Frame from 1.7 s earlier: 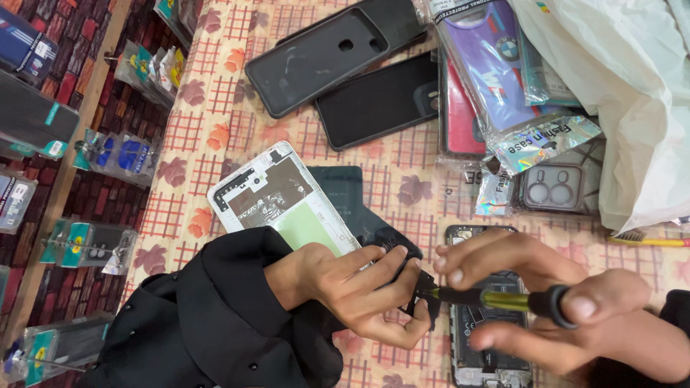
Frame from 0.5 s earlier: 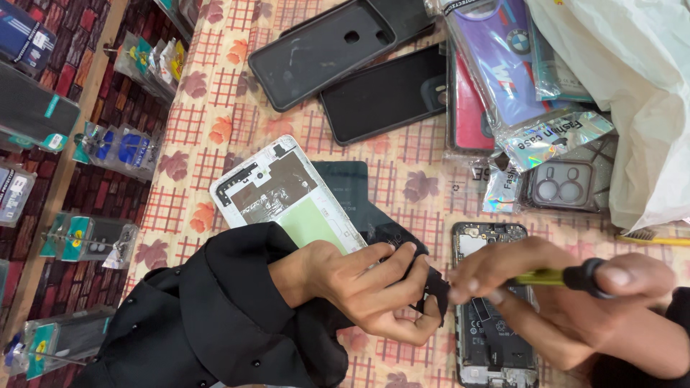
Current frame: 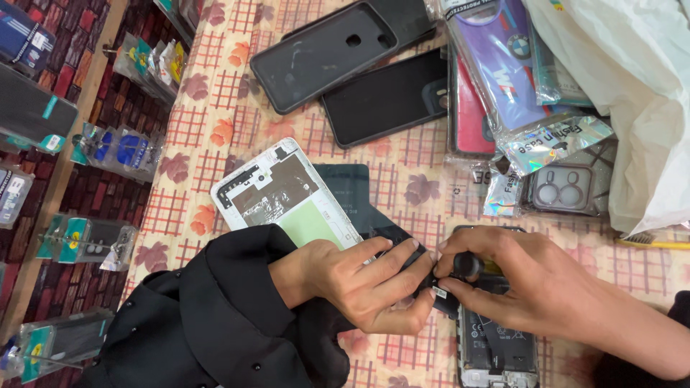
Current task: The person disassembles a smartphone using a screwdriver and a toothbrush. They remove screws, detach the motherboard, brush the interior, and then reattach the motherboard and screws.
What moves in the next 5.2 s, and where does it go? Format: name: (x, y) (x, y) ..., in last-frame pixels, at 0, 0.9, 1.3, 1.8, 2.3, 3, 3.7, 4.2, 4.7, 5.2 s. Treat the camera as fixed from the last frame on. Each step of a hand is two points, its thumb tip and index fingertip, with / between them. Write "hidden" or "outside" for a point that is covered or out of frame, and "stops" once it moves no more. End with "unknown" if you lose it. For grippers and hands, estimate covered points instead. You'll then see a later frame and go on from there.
green and black screwdriver: (474, 266) (465, 250) (467, 257) (465, 219) (595, 187) (570, 246) (575, 314) (582, 331) (565, 300) (559, 334)
black motherboard cover plate: (440, 294) (439, 276) (438, 273) (404, 203) (390, 183) (402, 172) (397, 175) stops
left hand: (418, 285)/(419, 286) (421, 277)/(416, 275) (425, 276)/(413, 270) (411, 217)/(385, 229) (378, 193)/(378, 190) (405, 214)/(415, 192) (452, 349)/(486, 303) (447, 342)/(487, 305) (446, 343)/(485, 310) (448, 344)/(488, 311)
right hand: (451, 287)/(466, 247) (455, 271)/(468, 215) (459, 272)/(459, 205) (459, 231)/(480, 187) (582, 184)/(616, 139) (541, 263)/(621, 247) (540, 305)/(543, 291) (563, 319)/(552, 310) (546, 295)/(544, 289) (527, 318)/(519, 309)

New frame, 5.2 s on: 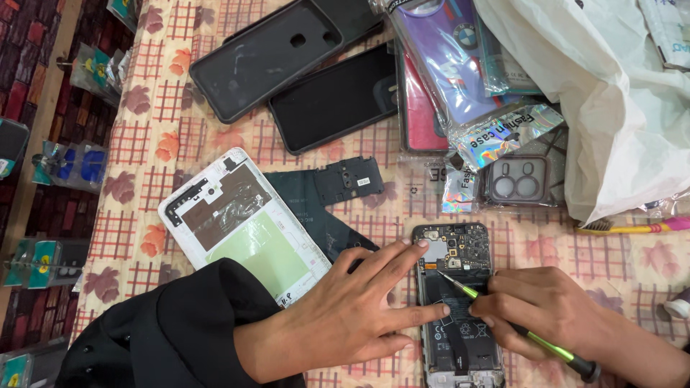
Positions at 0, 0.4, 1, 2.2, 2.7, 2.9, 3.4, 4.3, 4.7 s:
green and black screwdriver: (520, 327) (502, 303) (507, 270) (589, 283) (600, 269) (628, 275) (669, 295) (651, 333) (651, 333)
phone motherboard: (453, 247) (453, 247) (444, 247) (505, 254) (607, 284) stops
yellow and pink toothbrush: (647, 227) (647, 227) (647, 227) (647, 227) (647, 227) (647, 227) (647, 227) (667, 228) (648, 225)
left hand: (410, 347)/(447, 311) (408, 348)/(446, 315) (397, 352)/(448, 333) (402, 347)/(450, 325) (402, 349)/(443, 316) (395, 349)/(439, 322) (397, 370)/(436, 333) (392, 358)/(436, 331) (388, 345)/(436, 333)
right hand: (491, 312)/(480, 305) (476, 322)/(473, 302) (476, 267)/(473, 242) (547, 262)/(570, 236) (608, 270)/(578, 241) (633, 269)/(600, 246) (667, 298)/(638, 283) (657, 236)/(659, 217) (632, 234)/(635, 223)

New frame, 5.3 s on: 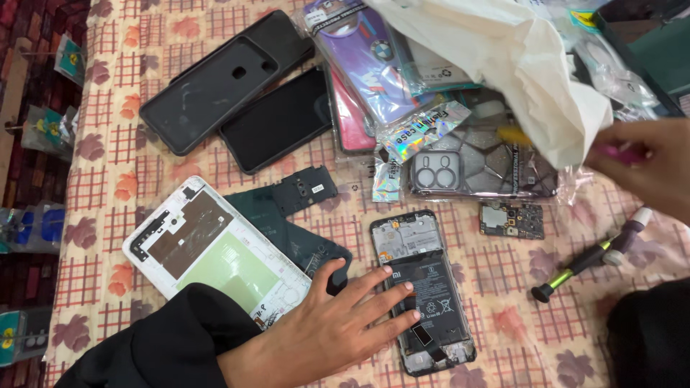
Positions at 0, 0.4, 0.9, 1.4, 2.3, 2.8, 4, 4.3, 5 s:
yellow and pink toothbrush: (593, 148) (520, 196) (469, 233) (439, 250) (448, 227) (484, 223) (489, 233) (478, 220) (478, 214)
white plastic bag: (512, 59) (501, 80) stops
packaged clear case with holographic label: (474, 164) (471, 157) (464, 132) stops
left hand: (382, 343)/(413, 315) (376, 340)/(412, 317) (375, 335)/(411, 314) (386, 344)/(403, 303) (367, 322)/(388, 303) (364, 321)/(388, 304) (359, 325)/(391, 297) (365, 347)/(392, 303) (380, 337)/(392, 302)
right hand: (577, 163)/(575, 150) (531, 208)/(525, 194) (512, 242)/(481, 217) (488, 257)/(468, 238) (498, 227)/(477, 228) (530, 230)/(512, 226) (525, 243)/(506, 241) (518, 230)/(504, 223) (514, 229)/(507, 221)

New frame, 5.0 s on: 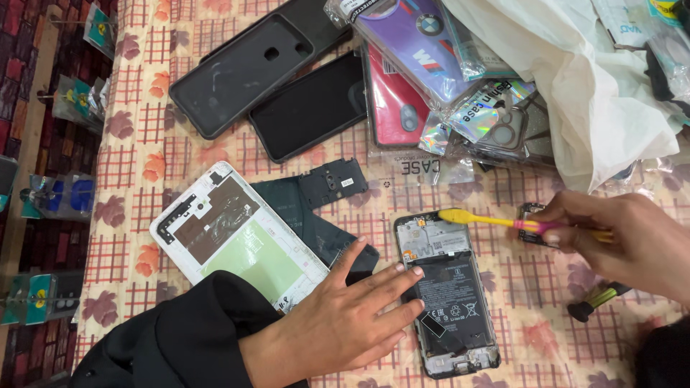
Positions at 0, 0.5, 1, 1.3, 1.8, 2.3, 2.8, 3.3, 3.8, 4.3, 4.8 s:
yellow and pink toothbrush: (523, 224) (535, 224) (531, 226) (514, 229) (481, 232) (497, 240) (501, 248) (534, 237) (506, 259) (512, 224) (502, 249)
left hand: (401, 341)/(416, 307) (401, 340)/(414, 306) (397, 341)/(413, 307) (393, 342)/(413, 307) (399, 346)/(413, 308) (399, 348)/(413, 308) (404, 354)/(415, 308) (399, 351)/(413, 305) (403, 348)/(413, 307) (405, 345)/(414, 297) (419, 349)/(420, 292)
right hand: (554, 237)/(547, 227) (567, 238)/(557, 227) (556, 233)/(535, 223) (534, 238)/(519, 222) (518, 242)/(514, 230) (528, 249)/(512, 237) (535, 254)/(516, 235) (565, 246)/(548, 235) (555, 264)/(527, 250) (538, 229)/(527, 224) (533, 262)/(510, 245)

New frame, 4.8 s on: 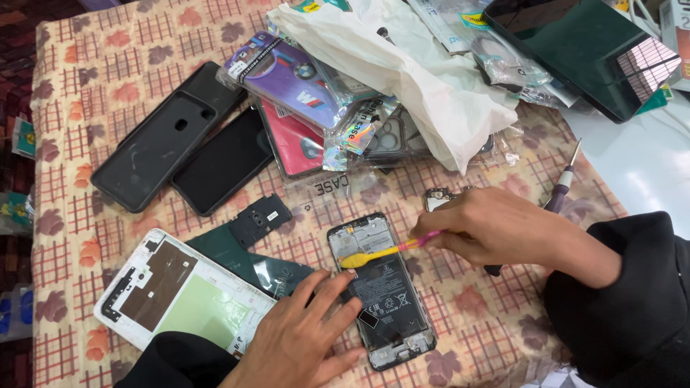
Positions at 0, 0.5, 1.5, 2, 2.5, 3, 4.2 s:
yellow and pink toothbrush: (404, 246) (440, 277) (456, 291) (464, 310) (457, 294) (442, 310) (418, 318)
opened smartphone with exposed battery: (381, 291) (381, 291) (381, 291) (367, 286) stops
right hand: (430, 250)/(410, 240) (458, 263)/(445, 262) (466, 287)/(449, 292) (486, 288)/(468, 294) (477, 282)/(463, 287) (471, 292)/(446, 293) (447, 305)/(434, 307)

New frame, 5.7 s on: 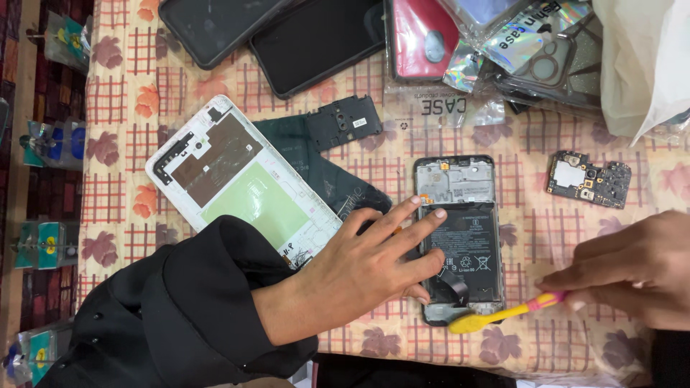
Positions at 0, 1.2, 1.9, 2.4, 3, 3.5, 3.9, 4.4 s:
phone motherboard: (589, 179) (589, 179) (589, 179) (595, 175) (606, 180) (474, 183) (469, 191) (469, 192)
yellow and pink toothbrush: (536, 304) (685, 217) (683, 149) outside stops
left hand: (427, 302)/(432, 259) (425, 304)/(430, 260) (427, 307)/(433, 259) (429, 337)/(437, 270) (428, 343)/(438, 282) (427, 343)/(440, 281) (425, 332)/(438, 285) (433, 310)/(423, 257)
right hand: (582, 292)/(548, 286) (653, 221)/(626, 206) (670, 167)/(686, 131) (611, 210)/(632, 157) (628, 216)/(627, 150) (495, 213)/(479, 165) (496, 216)/(479, 178) (495, 223)/(477, 173)

